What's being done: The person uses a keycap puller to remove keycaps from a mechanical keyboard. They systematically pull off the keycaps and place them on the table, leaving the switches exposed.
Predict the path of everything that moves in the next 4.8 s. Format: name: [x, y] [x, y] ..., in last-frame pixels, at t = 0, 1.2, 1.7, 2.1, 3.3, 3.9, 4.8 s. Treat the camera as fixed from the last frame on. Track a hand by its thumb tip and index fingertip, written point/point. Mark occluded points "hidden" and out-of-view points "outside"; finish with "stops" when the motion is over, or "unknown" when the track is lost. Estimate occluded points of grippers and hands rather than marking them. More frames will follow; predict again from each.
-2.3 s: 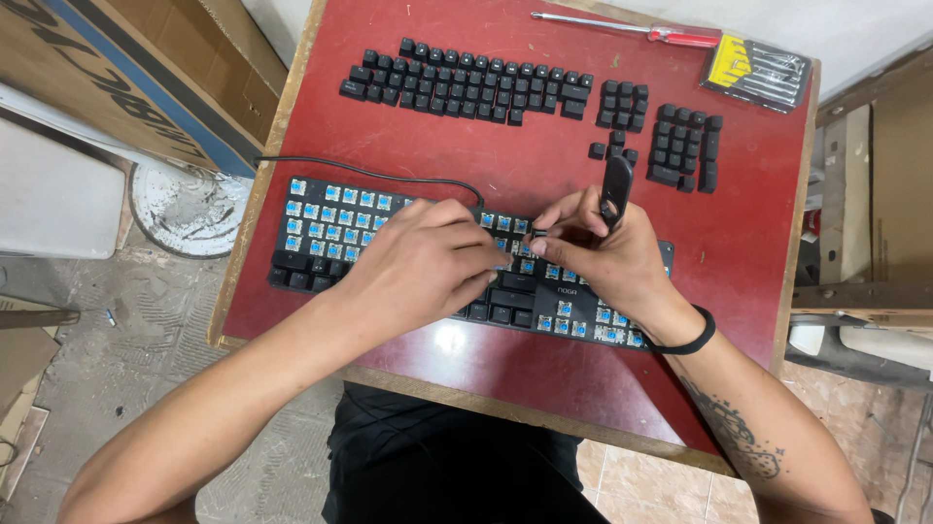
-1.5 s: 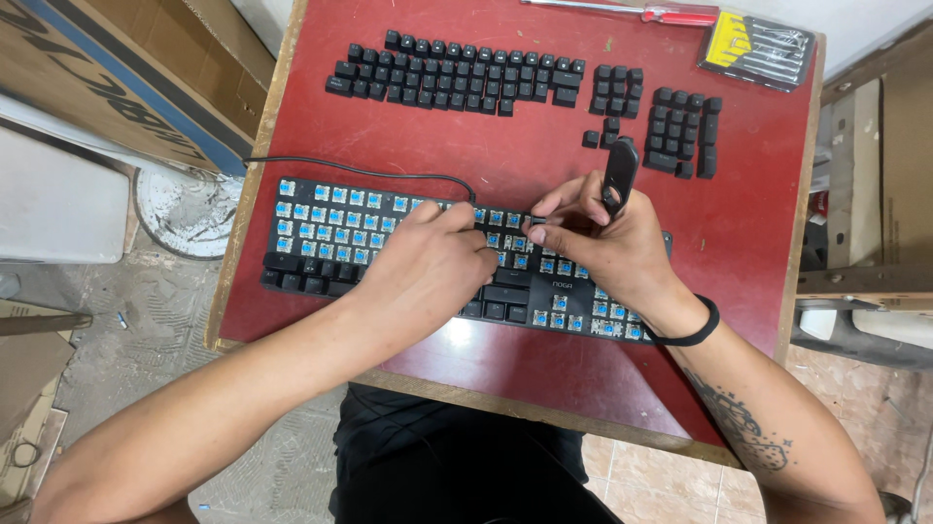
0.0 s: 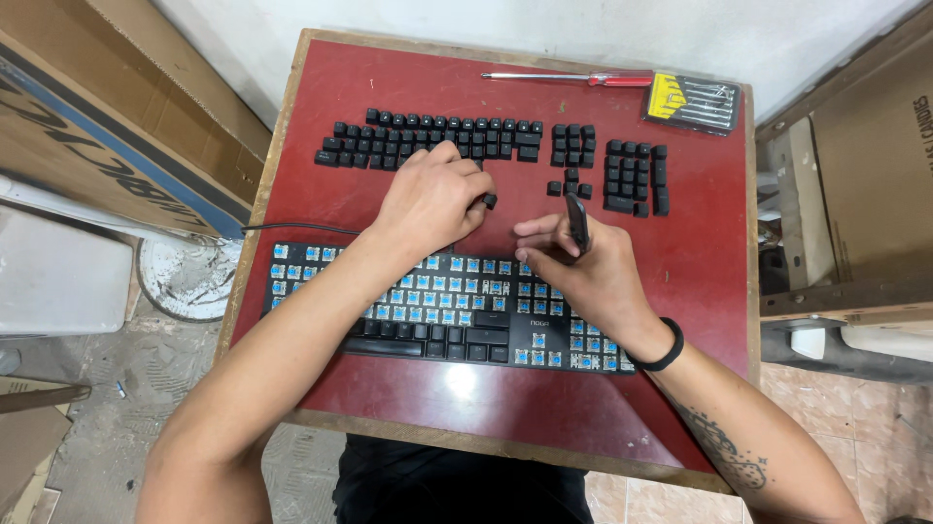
black keycap puller: [577, 226] [546, 217] [524, 227] [531, 282] [532, 306] [519, 304] [570, 263]
small black keycap: [488, 199] [488, 168] stops
wide black Enter keycap: [491, 319] [491, 319] [491, 319] [491, 319] hidden hidden [506, 306]
left hand: [479, 205]/[482, 195] [480, 190]/[467, 191] [466, 328]/[462, 318] [468, 319]/[469, 307] [471, 306]/[466, 315] [481, 330]/[470, 303] [490, 319]/[494, 293]
right hand: [524, 254]/[567, 266] [535, 244]/[559, 253] [531, 253]/[520, 271] [512, 300]/[512, 301] [515, 328]/[537, 327] [511, 330]/[527, 326] [523, 314]/[558, 305]

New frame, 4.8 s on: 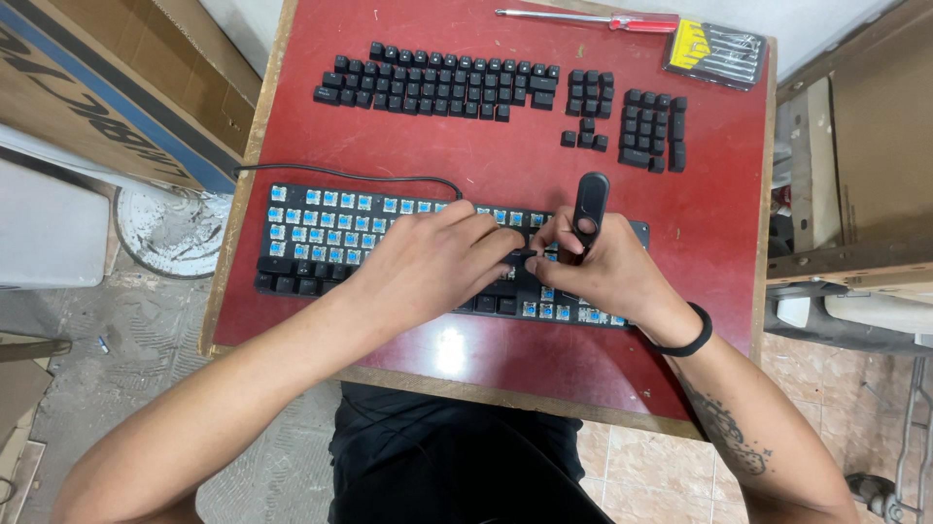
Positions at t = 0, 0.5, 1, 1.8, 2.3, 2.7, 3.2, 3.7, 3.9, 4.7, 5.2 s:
black keycap puller: [588, 213] [664, 180] [667, 179] [665, 182] [661, 183] [601, 181] [600, 178] [566, 177] [430, 204] [309, 279] [310, 283]
wide black Enter keycap: [519, 256] [521, 167] [533, 143] [530, 119] [535, 116] [525, 116] stops
left hand: [502, 268]/[508, 241] [512, 174]/[513, 158] [520, 143]/[513, 147] [517, 121]/[511, 126] [526, 122]/[520, 116] [320, 164]/[312, 150] [265, 221]/[275, 201] [258, 275]/[267, 249] [262, 291]/[267, 265] [287, 299]/[283, 287] [281, 288]/[268, 285]
right hand: [535, 265]/[573, 256] [575, 214]/[627, 226] [587, 210]/[636, 224] [588, 210]/[628, 227] [591, 213]/[623, 218] [584, 201]/[568, 175] [588, 190]/[565, 183] [545, 204]/[532, 183] [415, 228]/[406, 224] [316, 299]/[340, 279] [310, 297]/[323, 268]

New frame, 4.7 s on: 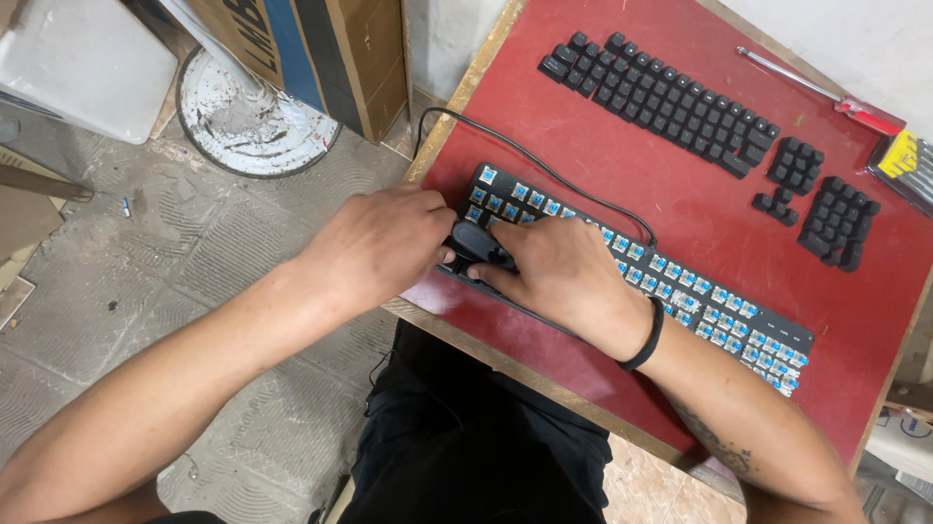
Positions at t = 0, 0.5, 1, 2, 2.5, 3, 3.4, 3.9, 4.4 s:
black keycap puller: [480, 245] [477, 249] [513, 227] [683, 254] [685, 251] [656, 232] [562, 238] [523, 257] [564, 218]
wide black Shift keycap: hidden hidden [479, 227] [544, 85] [546, 79] stops
left hand: [442, 255]/[438, 239] [448, 243]/[435, 235] [471, 232]/[466, 218] [528, 83]/[524, 83] [529, 81]/[527, 80] [529, 128]/[524, 124] [501, 286]/[482, 234] stops
right hand: [483, 268]/[507, 255] [476, 264]/[491, 238] [493, 248]/[514, 217] [641, 259]/[660, 248] [638, 257]/[663, 248] [647, 249]/[625, 235] [544, 250]/[540, 237] [510, 259]/[498, 254] [539, 235]/[523, 229]

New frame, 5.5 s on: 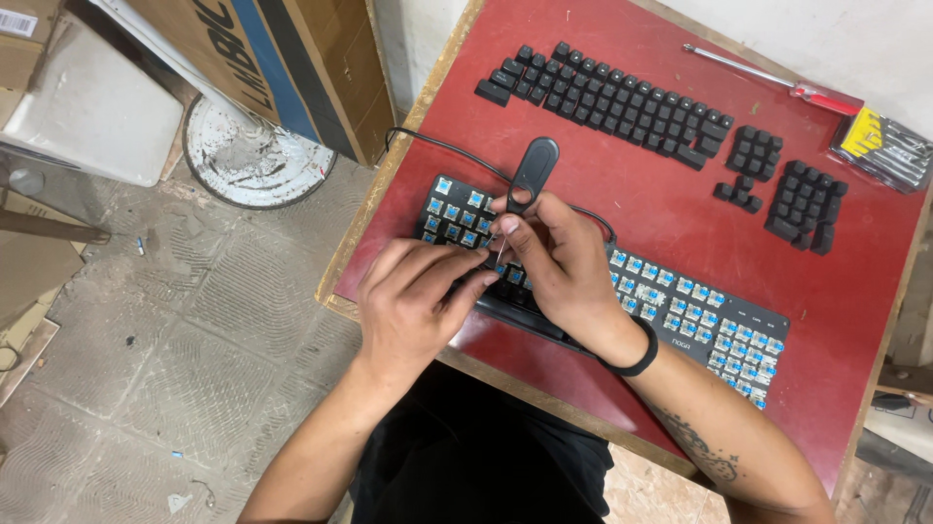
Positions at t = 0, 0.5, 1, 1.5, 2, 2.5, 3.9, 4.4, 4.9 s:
black keycap puller: [529, 179] [541, 180] [612, 154] [758, 133] [774, 127] [761, 133] [475, 263] [512, 225] [513, 199]
small black keycap: [491, 262] [499, 258] [489, 220] [516, 131] [519, 121] [518, 106] stops
left hand: [491, 268]/[484, 255] [505, 267]/[492, 251] [486, 232]/[482, 218] [503, 141]/[501, 127] [507, 117]/[496, 123] [502, 103]/[492, 114] [462, 290]/[459, 248] [464, 286]/[458, 249] [489, 284]/[489, 275]
right hand: [509, 218]/[494, 206] [519, 215]/[506, 202] [575, 195]/[560, 172] [701, 173]/[686, 151] [715, 167]/[698, 145] [703, 173]/[687, 149] [475, 276]/[476, 269] [494, 253]/[480, 246] [498, 240]/[484, 227]

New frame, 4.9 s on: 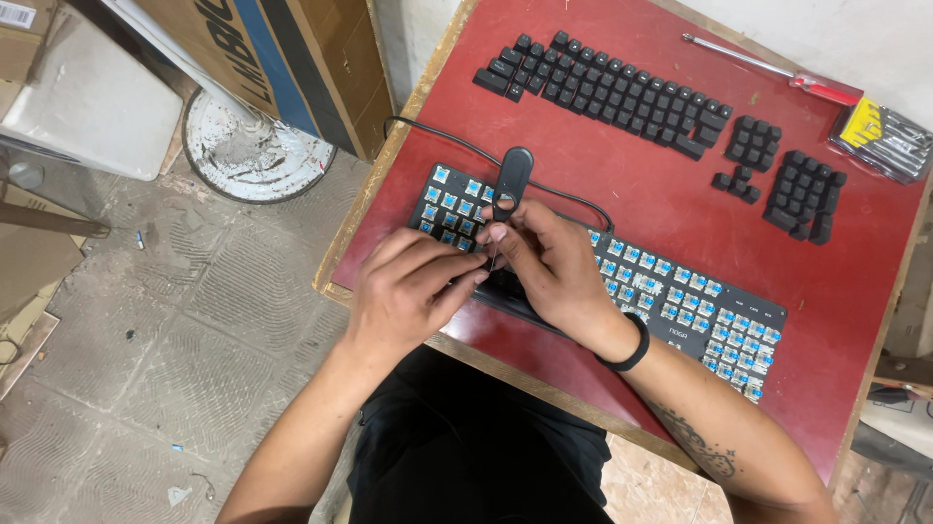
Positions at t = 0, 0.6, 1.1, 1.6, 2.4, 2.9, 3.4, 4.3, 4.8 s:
black keycap puller: [510, 186] [529, 172] [595, 138] [664, 99] [700, 89] [706, 85] [715, 82] [682, 117] [540, 208]
small black keycap: [488, 265] [505, 256] [550, 214] [542, 187] [532, 154] [514, 144] [524, 118] [532, 101] [532, 101]
left hand: [486, 271]/[486, 262] [502, 265]/[498, 253] [536, 213]/[529, 210] [527, 190]/[529, 180] [524, 144]/[519, 140] [502, 134]/[506, 132] [519, 116]/[507, 114] [523, 117]/[514, 117] [485, 278]/[480, 241]
right hand: [495, 228]/[481, 215] [512, 213]/[498, 199] [577, 183]/[566, 164] [632, 146]/[618, 129] [665, 139]/[651, 117] [666, 135]/[653, 114] [676, 134]/[661, 112] [637, 156]/[649, 130] [527, 240]/[527, 219]

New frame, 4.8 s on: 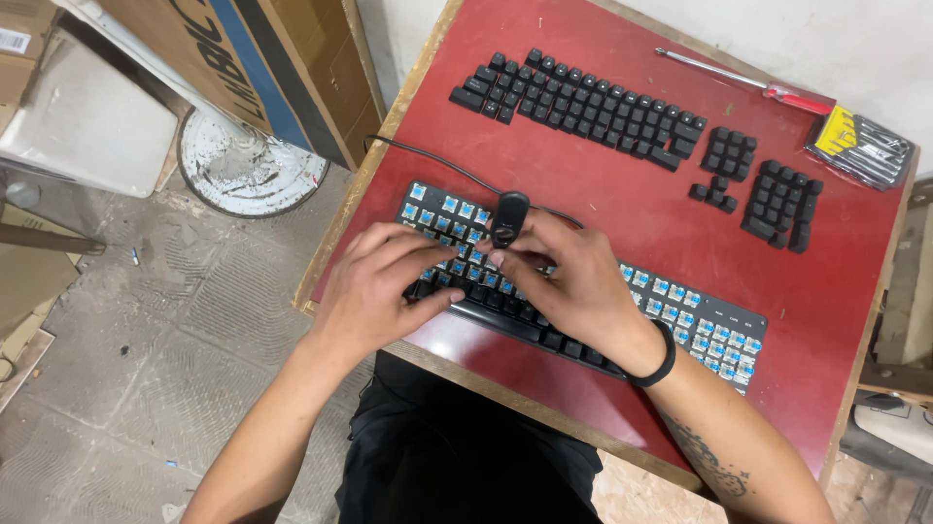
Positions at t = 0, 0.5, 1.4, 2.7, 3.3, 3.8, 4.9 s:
black keycap puller: [507, 221] [484, 256] [474, 279] [554, 174] [589, 151] [581, 148] [762, 87]
small black keycap: hidden hidden hidden [521, 253] [539, 240] [540, 237] [510, 141]
left hand: [459, 290]/[453, 253] [459, 300]/[448, 262] [457, 307]/[441, 266] [511, 256]/[504, 242] [534, 247]/[539, 227] [535, 242]/[541, 225] [510, 141]/[503, 136]
right hand: [496, 253]/[495, 232] [469, 274]/[479, 263] [463, 280]/[449, 276] [533, 214]/[522, 201] [564, 195]/[550, 177] [562, 191]/[549, 174] [716, 137]/[703, 111]

